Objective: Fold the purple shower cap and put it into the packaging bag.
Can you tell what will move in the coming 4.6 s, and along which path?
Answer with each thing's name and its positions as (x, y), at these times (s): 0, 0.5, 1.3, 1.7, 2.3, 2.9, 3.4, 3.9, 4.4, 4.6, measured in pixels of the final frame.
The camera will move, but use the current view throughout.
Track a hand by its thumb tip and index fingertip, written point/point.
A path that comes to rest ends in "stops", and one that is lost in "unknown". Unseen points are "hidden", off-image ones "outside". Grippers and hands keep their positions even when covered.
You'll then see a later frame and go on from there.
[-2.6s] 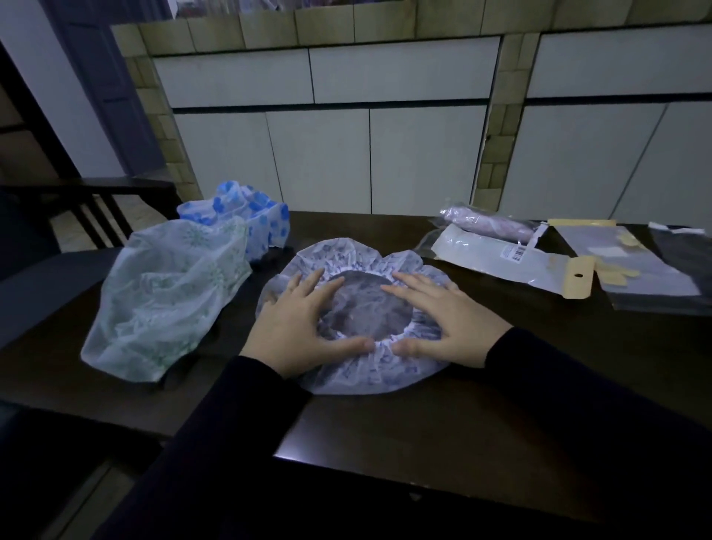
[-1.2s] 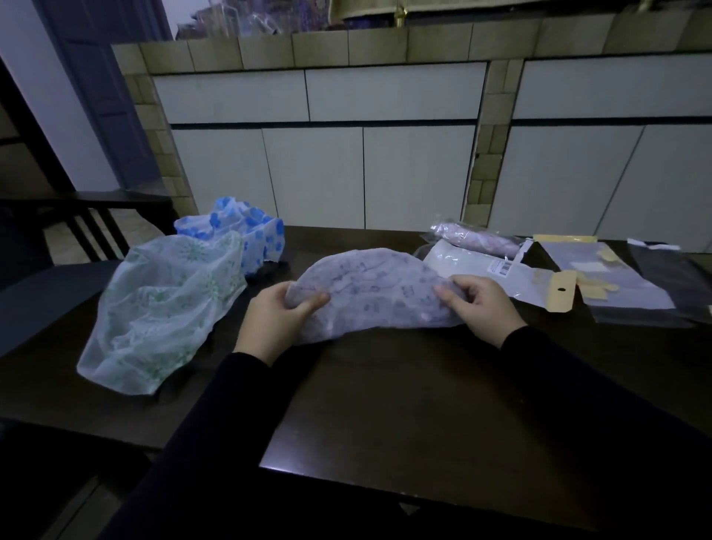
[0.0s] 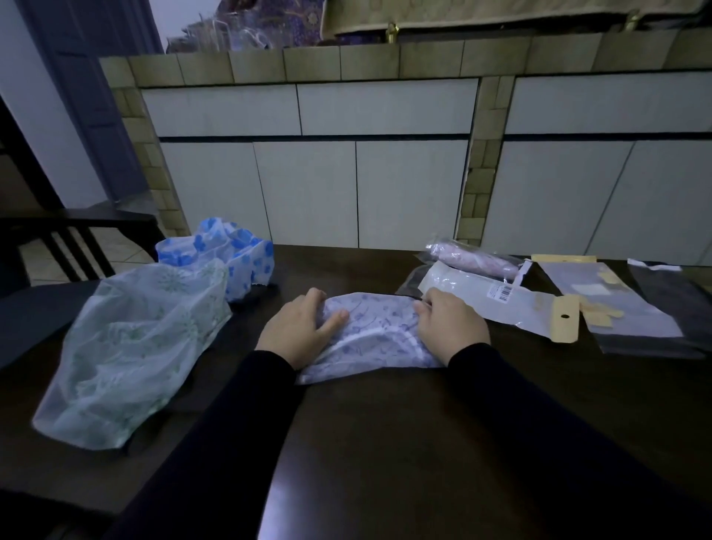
purple patterned shower cap: (370, 334) (364, 338) (361, 342) (348, 365) (346, 357) (344, 343) (339, 317) (327, 299) (336, 285) (340, 285)
left hand: (347, 310)/(328, 304) (367, 320)/(361, 325) (371, 361)/(338, 317) (336, 339)/(294, 338) (360, 319)/(346, 289) (356, 343)/(333, 297) (375, 366)/(355, 358) (358, 344)/(361, 339) (360, 324)/(354, 326) (361, 332)/(348, 326)
right hand: (420, 295)/(425, 302) (369, 324)/(359, 312) (372, 337)/(376, 302) (344, 341)/(339, 324) (334, 375)/(352, 331) (348, 384)/(354, 321) (353, 365)/(355, 325) (391, 358)/(369, 337) (377, 333)/(368, 321) (371, 317)/(377, 324)

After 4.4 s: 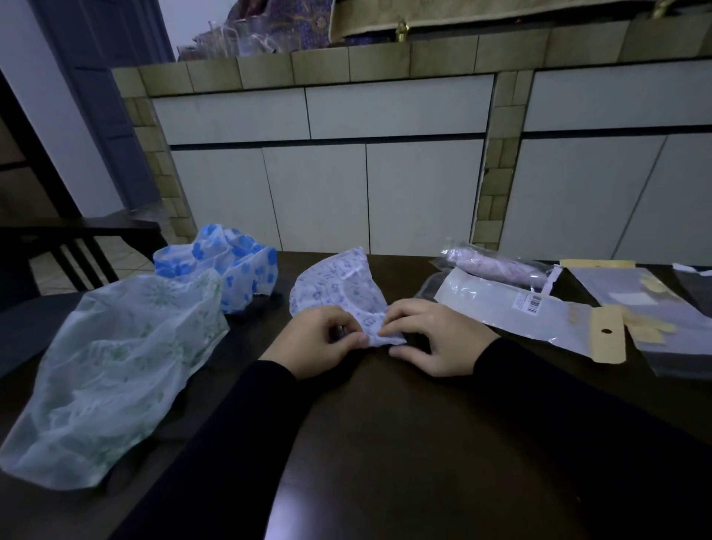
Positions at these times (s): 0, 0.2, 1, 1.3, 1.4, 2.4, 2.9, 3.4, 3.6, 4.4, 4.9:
left hand: (370, 339)/(363, 342) (370, 349)/(356, 342) (356, 330)/(349, 340) (354, 335)/(359, 329) (354, 334)/(367, 330) (354, 340)/(353, 331) (346, 320)/(342, 334) (347, 329)/(341, 338) (349, 333)/(345, 327) (342, 326)/(335, 330) (337, 323)/(330, 327)
right hand: (389, 350)/(379, 336) (382, 332)/(388, 339) (382, 312)/(398, 333) (379, 316)/(394, 306) (379, 321)/(384, 308) (371, 319)/(375, 319) (380, 309)/(380, 315) (375, 312)/(383, 316) (372, 315)/(379, 309) (373, 313)/(376, 323) (371, 308)/(382, 321)

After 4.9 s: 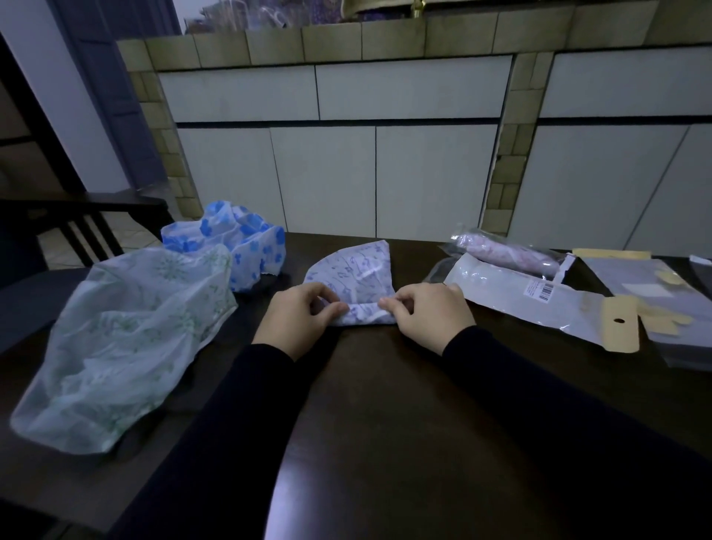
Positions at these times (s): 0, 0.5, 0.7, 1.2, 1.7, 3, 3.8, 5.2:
purple patterned shower cap: (356, 286) (355, 287) (354, 287) (353, 282) (358, 290) (370, 300) (373, 294) (385, 304)
left hand: (346, 304)/(338, 308) (348, 305)/(337, 315) (354, 324)/(339, 316) (343, 307)/(332, 317) (345, 300)/(330, 298) (343, 301)/(334, 304) (353, 308)/(352, 304) (371, 314)/(363, 301)
right hand: (381, 290)/(391, 303) (379, 303)/(379, 301) (374, 321)/(378, 303) (379, 307)/(383, 299) (383, 295)/(389, 294) (386, 299)/(393, 305) (388, 303)/(388, 296) (392, 312)/(404, 302)

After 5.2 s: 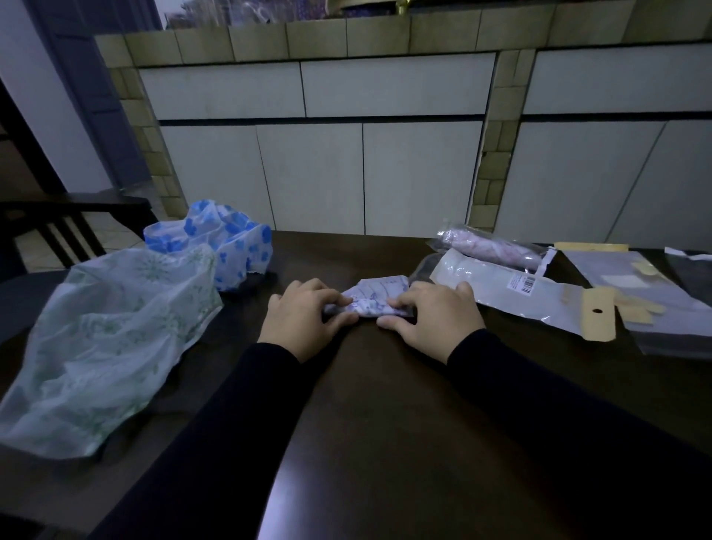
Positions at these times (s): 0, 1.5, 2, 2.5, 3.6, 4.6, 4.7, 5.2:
purple patterned shower cap: (372, 299) (371, 301) (368, 303) (370, 310) (538, 306) (522, 303) (519, 299) (397, 267)
packaging bag with yellow header and flower print: (634, 294) (634, 294) (634, 294) (634, 294) (634, 294) (628, 273) (621, 276) (496, 296)
left hand: (358, 309)/(350, 297) (359, 296)/(354, 287) (351, 289)/(347, 275) (374, 318)/(365, 299) (530, 315)/(521, 303) (524, 309)/(510, 296) (520, 303)/(504, 291) (398, 278)/(391, 267)
right hand: (378, 307)/(390, 297) (386, 288)/(382, 287) (380, 284)/(378, 283) (378, 304)/(376, 294) (626, 312)/(619, 302) (654, 271)/(651, 253) (663, 258)/(660, 235) (487, 199)/(488, 201)

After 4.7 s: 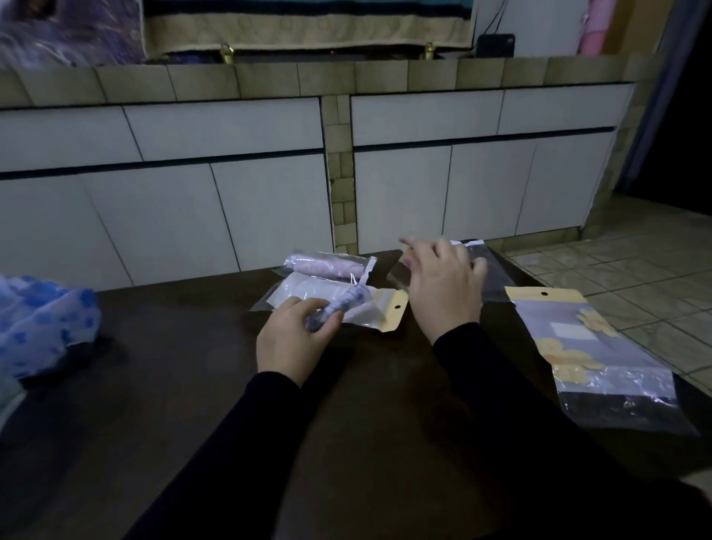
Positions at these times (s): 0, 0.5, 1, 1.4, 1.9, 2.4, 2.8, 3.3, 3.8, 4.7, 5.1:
purple patterned shower cap: (337, 306) (226, 303) (179, 301) (179, 303) (197, 330) (198, 362) (196, 369) (190, 386) (194, 343) (193, 321) hidden
packaging bag with yellow header and flower print: (405, 272) (301, 311) (302, 317) (287, 375) (296, 370) (310, 361) (308, 355) (304, 361) (292, 363) (260, 348) (163, 294)
left hand: (337, 309)/(328, 302) (228, 313)/(221, 305) (182, 313)/(176, 308) (182, 312)/(178, 308) (197, 335)/(206, 337) (200, 348)/(209, 340) (200, 355)/(207, 354) (220, 365)/(229, 349) (215, 345)/(215, 325) (142, 361)/(132, 346) (147, 361)/(139, 350)
right hand: (413, 256)/(410, 239) (266, 237)/(270, 237) (190, 308)/(211, 308) (163, 446)/(177, 378) (206, 390)/(226, 358) (248, 351)/(261, 330) (254, 340)/(256, 326) (243, 364)/(247, 337) (235, 352)/(235, 325) (236, 339)/(247, 313) (154, 286)/(165, 270)

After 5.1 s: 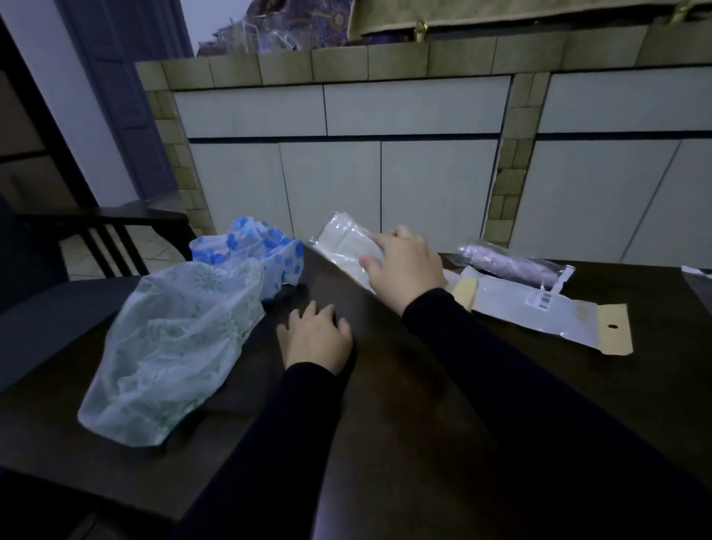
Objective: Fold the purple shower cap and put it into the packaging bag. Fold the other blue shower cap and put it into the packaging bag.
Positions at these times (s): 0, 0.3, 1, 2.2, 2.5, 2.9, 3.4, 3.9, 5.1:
packaging bag with yellow header and flower print: (384, 262) (374, 248) (391, 268) (403, 271) stops
blue floral shower cap: (254, 254) (254, 254) (254, 254) (346, 220) (376, 235) (423, 289) (435, 366) (450, 348) (439, 372)
left hand: (341, 315)/(331, 303) (342, 313)/(332, 302) (327, 284)/(315, 262) (327, 238)/(339, 205) (343, 222)/(323, 205) (382, 204)/(360, 222) (405, 298)/(412, 281) (414, 307)/(421, 314) (431, 292)/(402, 307)
right hand: (367, 252)/(372, 239) (362, 248)/(362, 238) (328, 251)/(320, 229) (380, 203)/(377, 208) (418, 197)/(413, 209) (460, 220)/(471, 242) (474, 316)/(450, 290) (480, 272)/(476, 271) (463, 274)/(463, 290)

